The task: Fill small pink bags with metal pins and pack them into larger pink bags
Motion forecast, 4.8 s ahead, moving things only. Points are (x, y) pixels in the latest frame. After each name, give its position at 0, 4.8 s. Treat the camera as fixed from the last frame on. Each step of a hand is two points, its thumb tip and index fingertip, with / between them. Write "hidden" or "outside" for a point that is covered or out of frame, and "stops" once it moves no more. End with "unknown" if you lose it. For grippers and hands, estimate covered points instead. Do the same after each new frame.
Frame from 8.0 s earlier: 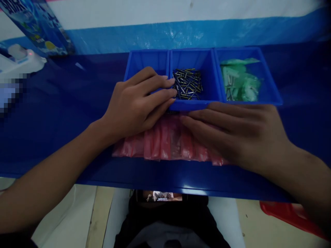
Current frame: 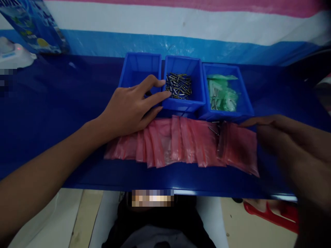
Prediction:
left hand: (159, 106)/(169, 94) (166, 112)/(170, 105)
right hand: (254, 128)/(239, 127) (202, 143)/(201, 130)

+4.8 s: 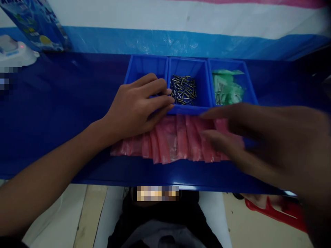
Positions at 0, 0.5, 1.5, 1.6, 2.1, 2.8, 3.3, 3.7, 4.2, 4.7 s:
right hand: (210, 139)/(208, 126) (176, 137)/(177, 138) (191, 122)/(190, 118) (191, 118)/(194, 110) (203, 115)/(197, 106) (193, 130)/(182, 129) (214, 103)/(206, 96) (191, 131)/(182, 125) (192, 140)/(179, 140) (193, 134)/(198, 135)

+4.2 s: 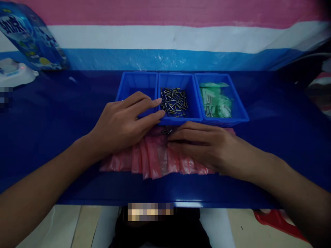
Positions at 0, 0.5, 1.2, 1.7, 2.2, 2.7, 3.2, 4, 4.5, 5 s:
metal pin: hidden hidden hidden (184, 148) (183, 117) hidden hidden hidden hidden hidden
right hand: (182, 152)/(170, 152) (179, 148)/(184, 148) (179, 145)/(173, 147) (182, 144)/(182, 145) (192, 121)/(192, 117) (185, 145)/(178, 146) unknown

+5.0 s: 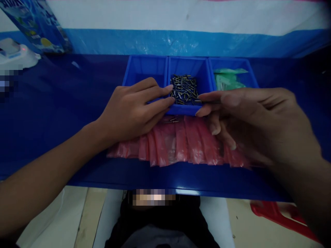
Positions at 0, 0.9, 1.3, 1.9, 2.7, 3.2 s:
right hand: (213, 100)/(206, 100) (184, 135)/(167, 130) (188, 122)/(186, 124) (204, 103)/(209, 97) (177, 137)/(166, 131) (182, 130)/(176, 129)

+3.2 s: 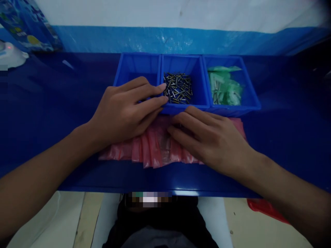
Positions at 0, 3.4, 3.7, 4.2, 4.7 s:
pink zip bag with printed label: (237, 127) (237, 127) (237, 127) (230, 135) (193, 30)
right hand: (177, 130)/(171, 129) (202, 163)/(200, 133) (218, 163)/(213, 137) (224, 142)/(230, 151) unknown

